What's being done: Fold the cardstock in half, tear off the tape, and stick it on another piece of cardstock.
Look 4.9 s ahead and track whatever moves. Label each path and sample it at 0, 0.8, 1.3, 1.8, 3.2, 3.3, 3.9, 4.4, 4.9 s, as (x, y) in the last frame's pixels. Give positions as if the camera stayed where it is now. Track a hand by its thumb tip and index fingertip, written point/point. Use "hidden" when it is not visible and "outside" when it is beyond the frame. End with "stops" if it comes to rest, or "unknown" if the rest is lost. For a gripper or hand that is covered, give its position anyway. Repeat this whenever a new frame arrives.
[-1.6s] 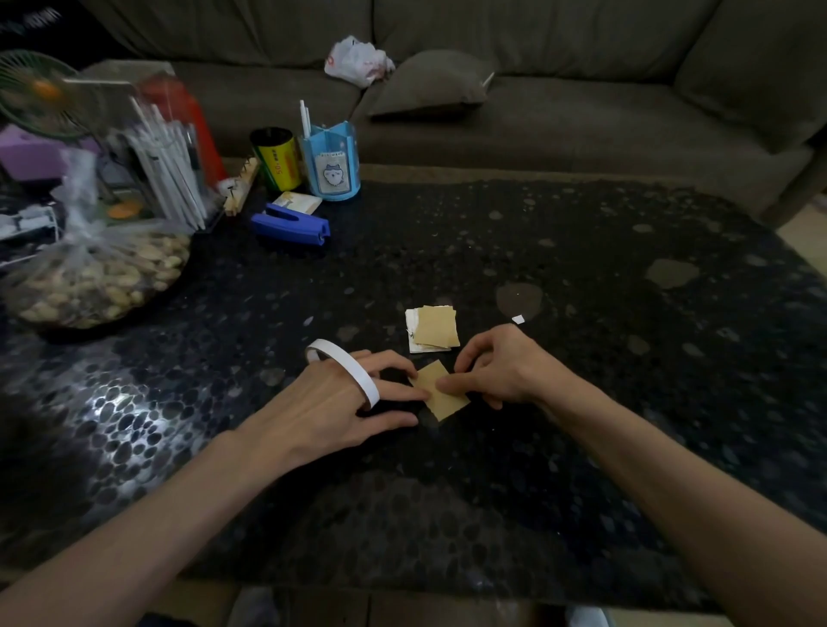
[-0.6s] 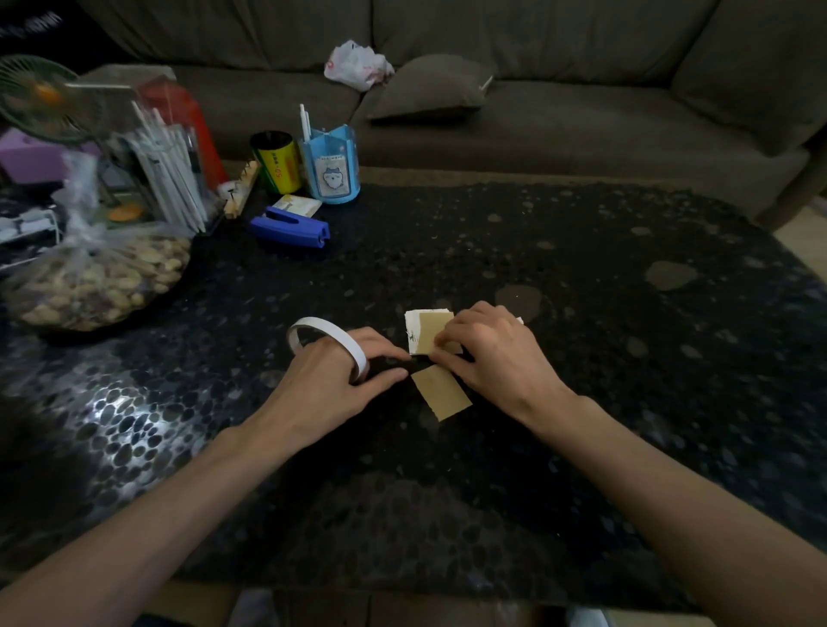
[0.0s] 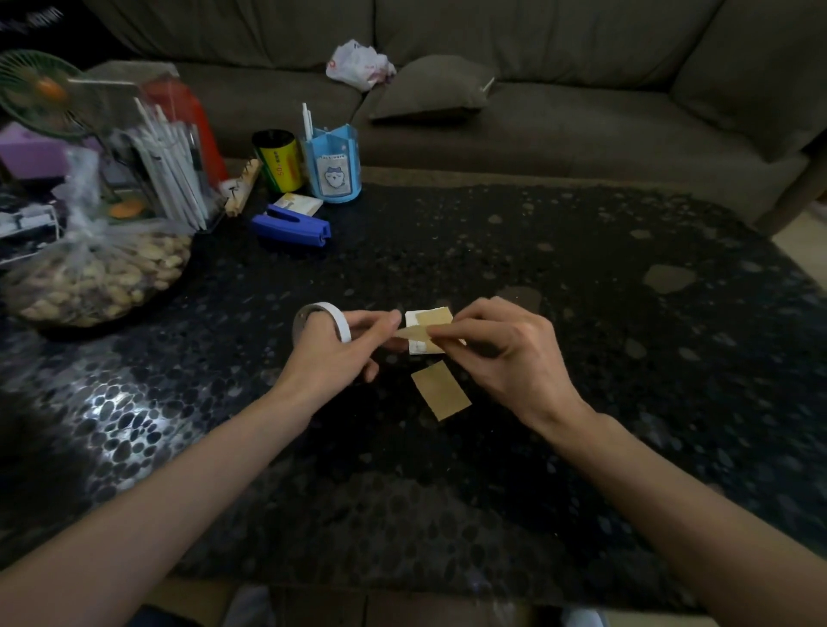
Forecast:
white tape roll: (322, 326) (328, 342) (330, 348) (345, 359) (362, 341) (359, 340) (357, 322) (354, 314) (353, 316)
tan cardstock piece: (416, 334) (439, 380) (440, 388) (442, 389) (435, 389) (433, 382) (433, 338) (433, 335) (433, 331)
left hand: (392, 317)/(396, 314) (396, 377)/(405, 362) (396, 383)/(410, 370) (398, 388)/(430, 382) (433, 386)/(425, 357) (430, 371)/(425, 343) (428, 333)/(428, 333) (425, 327)/(421, 331) (422, 329)/(416, 330)
right hand: (445, 342)/(432, 327) (442, 363)/(447, 356) (441, 371)/(446, 359) (441, 374)/(446, 359) (437, 398)/(439, 355) (436, 387)/(440, 363) (441, 333)/(435, 330) stops

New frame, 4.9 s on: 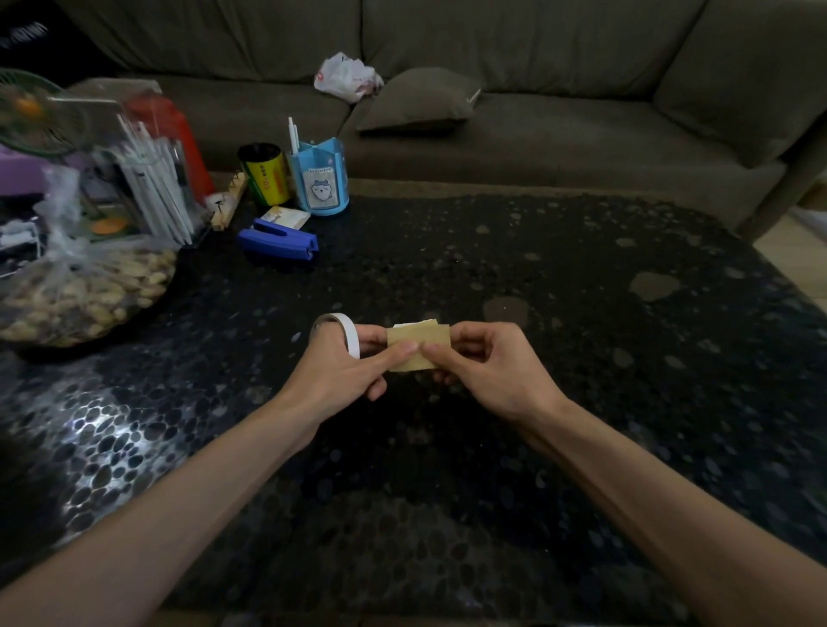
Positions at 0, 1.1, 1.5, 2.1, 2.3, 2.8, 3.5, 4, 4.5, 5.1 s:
white tape roll: (339, 332) (352, 336) (343, 334) (344, 342) (373, 332) (394, 321) (397, 327) (399, 316) (409, 330) (403, 315)
tan cardstock piece: (419, 346) (427, 350) (415, 344) (538, 323) (541, 332) (560, 329) stops
left hand: (409, 344)/(403, 345) (414, 346)/(422, 349) (407, 342)/(408, 344) (399, 344)/(411, 349) (415, 349)/(432, 375) (417, 348)/(448, 336) (414, 331)/(427, 340) (415, 317)/(431, 322) (439, 333)/(454, 331) (418, 323)/(438, 325)
right hand: (429, 347)/(424, 346) (427, 345)/(421, 340) (431, 346)/(426, 344) (557, 316)/(570, 301) (552, 329)/(578, 302) (416, 337)/(412, 297) (427, 318)/(424, 310) (432, 317)/(431, 306) (450, 319)/(445, 288) (436, 320)/(438, 291)

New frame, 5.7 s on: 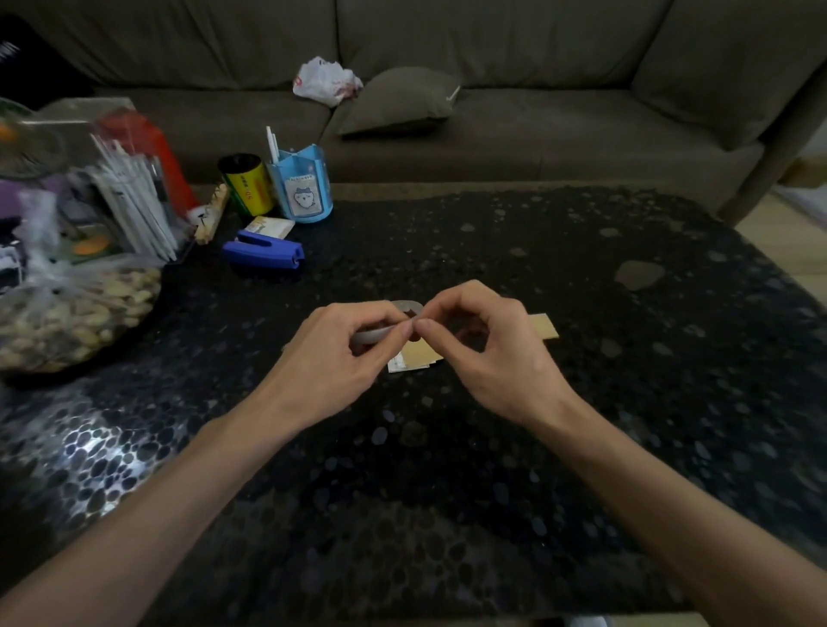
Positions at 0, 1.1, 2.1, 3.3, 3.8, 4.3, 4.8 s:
white tape roll: (386, 324) (400, 340) (329, 316) (347, 322) (355, 325) (352, 323) (346, 321)
small piece of white tape: hidden (429, 296) (427, 309) (425, 306) (429, 313) (429, 310) (424, 309)
left hand: (411, 328)/(427, 334) (397, 310)/(415, 339) (408, 315)/(405, 288) (405, 315)/(424, 306) (415, 325)/(426, 309) (413, 327)/(423, 309) (408, 323)/(419, 307)
right hand: (423, 325)/(420, 319) (436, 303)/(429, 300) (442, 349)/(425, 309) (436, 316)/(432, 301) stops

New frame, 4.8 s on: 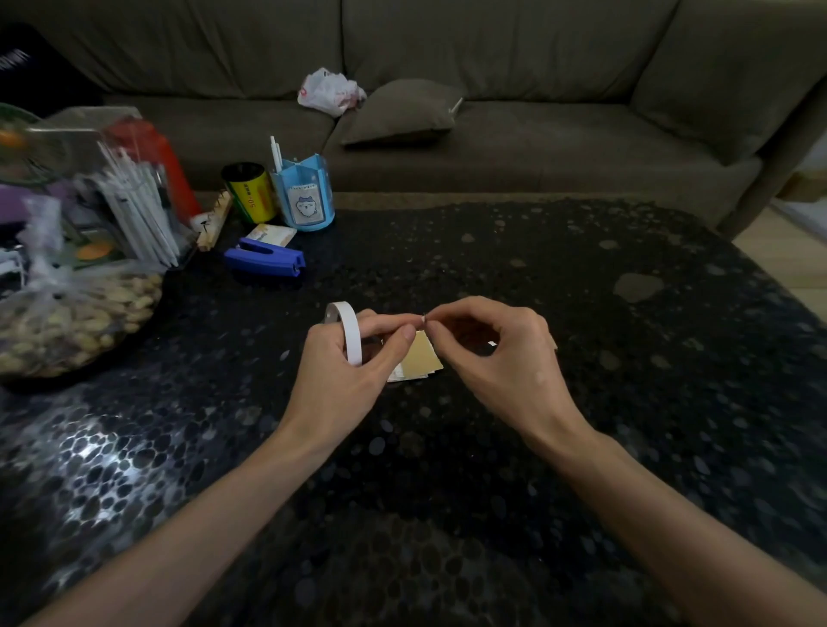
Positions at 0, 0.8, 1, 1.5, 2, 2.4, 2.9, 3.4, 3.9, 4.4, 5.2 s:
small piece of white tape: (423, 319) (408, 319) (409, 320) (423, 318) (429, 313) (433, 312) (435, 311) (436, 309) (433, 312) (417, 326) (426, 318)
left hand: (406, 333)/(418, 318) (400, 329)/(402, 321) (399, 333)/(403, 322) (407, 343)/(417, 317) (411, 348)/(424, 312) (415, 347)/(427, 312) (415, 349)/(427, 312) (420, 354)/(428, 311) (422, 340)/(433, 313) (407, 332)/(413, 324) (410, 343)/(423, 322)

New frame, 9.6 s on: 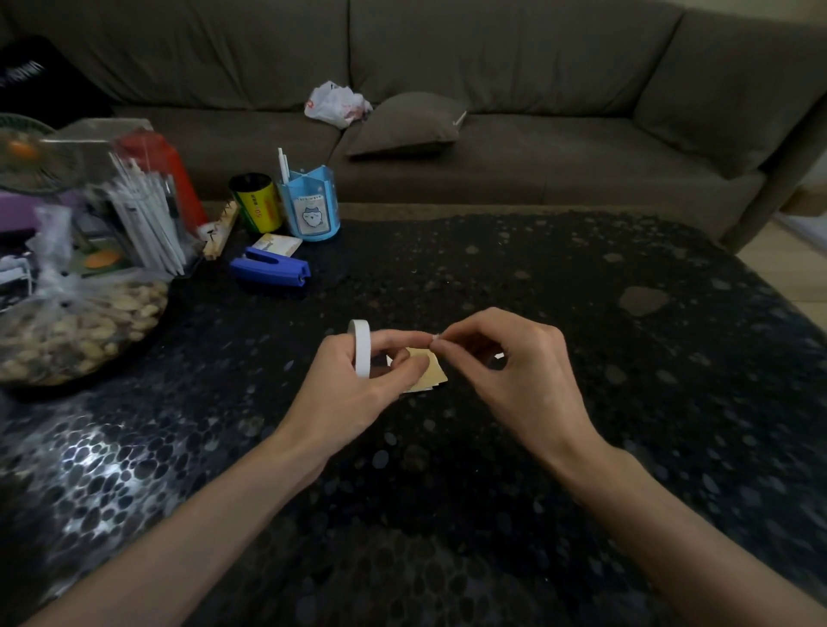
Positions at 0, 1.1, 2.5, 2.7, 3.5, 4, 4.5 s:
small piece of white tape: (435, 337) (429, 340) (442, 318) (442, 317) (443, 321) stops
left hand: (421, 358)/(434, 338) (416, 362)/(429, 341) (417, 370)/(433, 319) (416, 369)/(434, 318) (412, 369)/(428, 320) (415, 370)/(427, 322) (417, 371)/(435, 322)
right hand: (441, 347)/(441, 335) (437, 352)/(435, 339) (450, 330)/(444, 323) (451, 333)/(444, 325) (449, 337)/(444, 322) stops

